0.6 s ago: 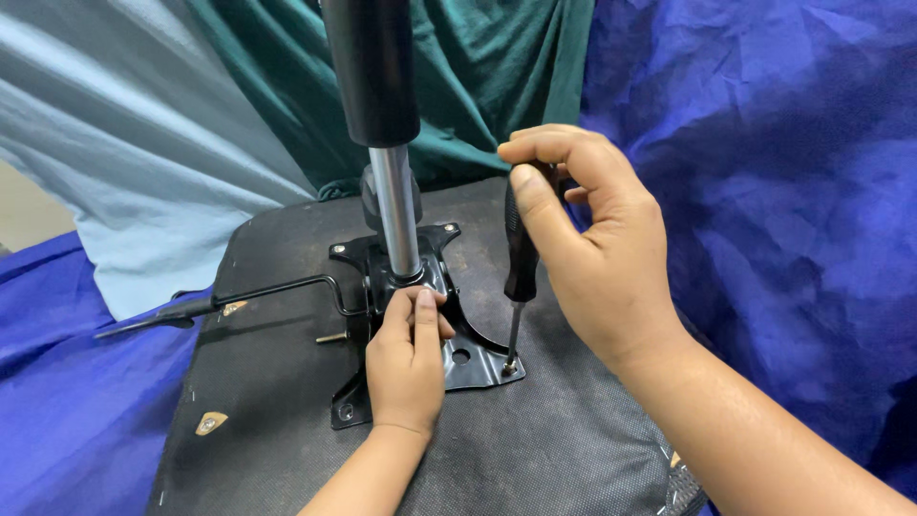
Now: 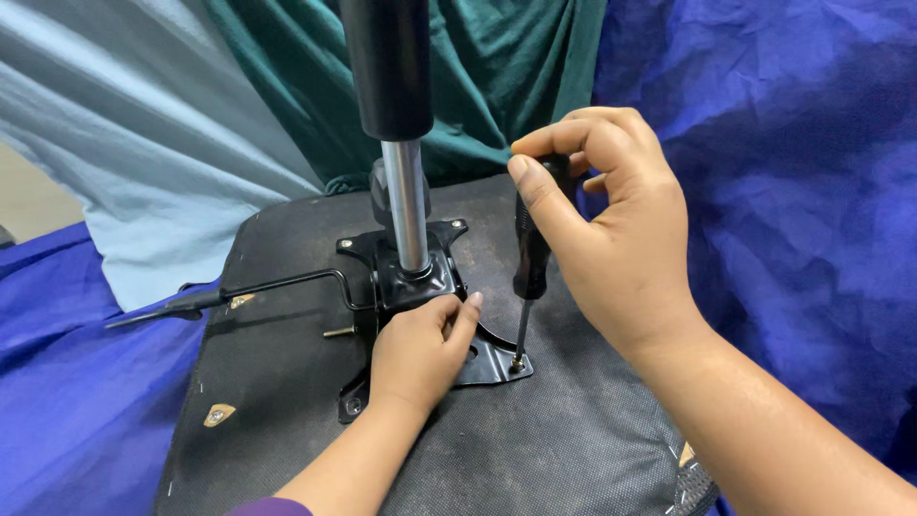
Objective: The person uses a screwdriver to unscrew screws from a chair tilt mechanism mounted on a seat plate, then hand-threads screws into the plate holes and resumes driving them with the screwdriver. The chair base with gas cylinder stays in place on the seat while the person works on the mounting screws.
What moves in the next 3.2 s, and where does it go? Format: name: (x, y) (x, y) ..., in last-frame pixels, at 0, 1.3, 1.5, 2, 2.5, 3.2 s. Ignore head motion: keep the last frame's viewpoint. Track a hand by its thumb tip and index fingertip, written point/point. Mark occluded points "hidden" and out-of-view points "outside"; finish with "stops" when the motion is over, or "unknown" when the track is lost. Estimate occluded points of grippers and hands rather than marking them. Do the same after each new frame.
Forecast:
right hand: (523, 166)/(527, 145) (524, 160)/(531, 141) (549, 161)/(534, 142) (543, 160)/(524, 138) (538, 165)/(518, 131) (514, 174)/(514, 146)

